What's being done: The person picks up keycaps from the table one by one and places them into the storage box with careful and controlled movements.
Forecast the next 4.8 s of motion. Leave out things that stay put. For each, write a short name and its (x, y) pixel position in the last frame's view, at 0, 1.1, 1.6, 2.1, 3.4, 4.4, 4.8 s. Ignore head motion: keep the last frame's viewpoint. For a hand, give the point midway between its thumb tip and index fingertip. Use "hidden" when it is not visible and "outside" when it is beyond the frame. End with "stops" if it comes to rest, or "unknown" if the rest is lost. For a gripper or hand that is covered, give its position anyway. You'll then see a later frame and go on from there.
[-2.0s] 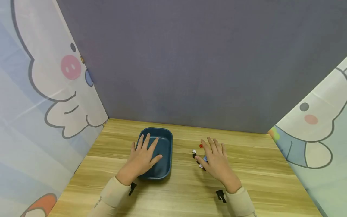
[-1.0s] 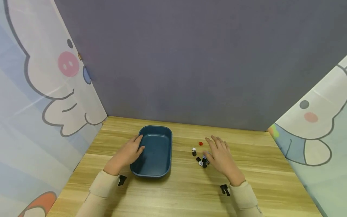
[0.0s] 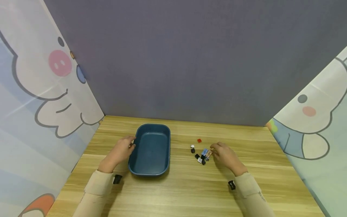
long beige keycap: (209, 154) (208, 153) (208, 151) (198, 143) (155, 131) (156, 139) (156, 139)
right hand: (213, 153) (213, 155) (212, 154) (202, 147) (157, 134) (172, 131) (186, 134)

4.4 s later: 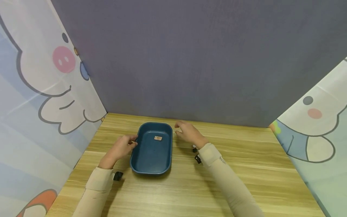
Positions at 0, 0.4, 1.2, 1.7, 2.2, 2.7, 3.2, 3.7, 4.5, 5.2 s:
small red keycap: (201, 140) (201, 140) (201, 140) (201, 140) (199, 138) (189, 133) (175, 130) (165, 140) stops
right hand: (174, 131) (188, 133) (204, 141) (203, 142) (201, 141) (189, 136) (175, 132) (171, 132) (185, 137) (203, 147)

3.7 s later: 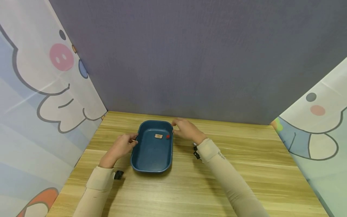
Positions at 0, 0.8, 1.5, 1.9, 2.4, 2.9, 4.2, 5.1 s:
long light blue keycap: (206, 149) (206, 149) (206, 149) (206, 149) (206, 148) (205, 147) (174, 135) (162, 145)
right hand: (171, 130) (185, 136) (204, 145) (210, 149) (209, 149) (209, 148) (177, 138) (169, 138)

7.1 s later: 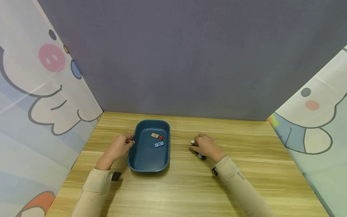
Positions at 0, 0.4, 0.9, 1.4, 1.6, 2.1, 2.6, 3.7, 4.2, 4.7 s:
small black keycap: (193, 145) (194, 145) (192, 142) (181, 136) (174, 134) (168, 137) (159, 141) stops
right hand: (193, 151) (193, 149) (191, 146) (179, 140) (172, 139) (165, 138) (170, 137) (192, 141) (193, 145) (193, 144)

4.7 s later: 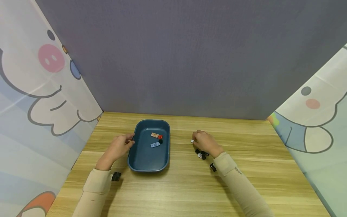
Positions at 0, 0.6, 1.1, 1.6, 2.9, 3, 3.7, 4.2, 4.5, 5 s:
small white keycap: (192, 141) (190, 139) (182, 135) (169, 133) (164, 137) stops
right hand: (193, 144) (192, 141) (182, 137) (170, 136) (188, 141) (191, 142) (208, 152) (211, 157) stops

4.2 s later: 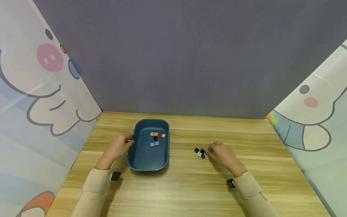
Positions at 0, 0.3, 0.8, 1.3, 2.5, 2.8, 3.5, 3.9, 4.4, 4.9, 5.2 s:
dark keycap with blue print: (206, 153) (206, 153) (206, 151) (200, 145) (161, 141) stops
right hand: (210, 156) (209, 155) (209, 155) (201, 147) (167, 137) (169, 135) (189, 141) (199, 146) (206, 153) stops

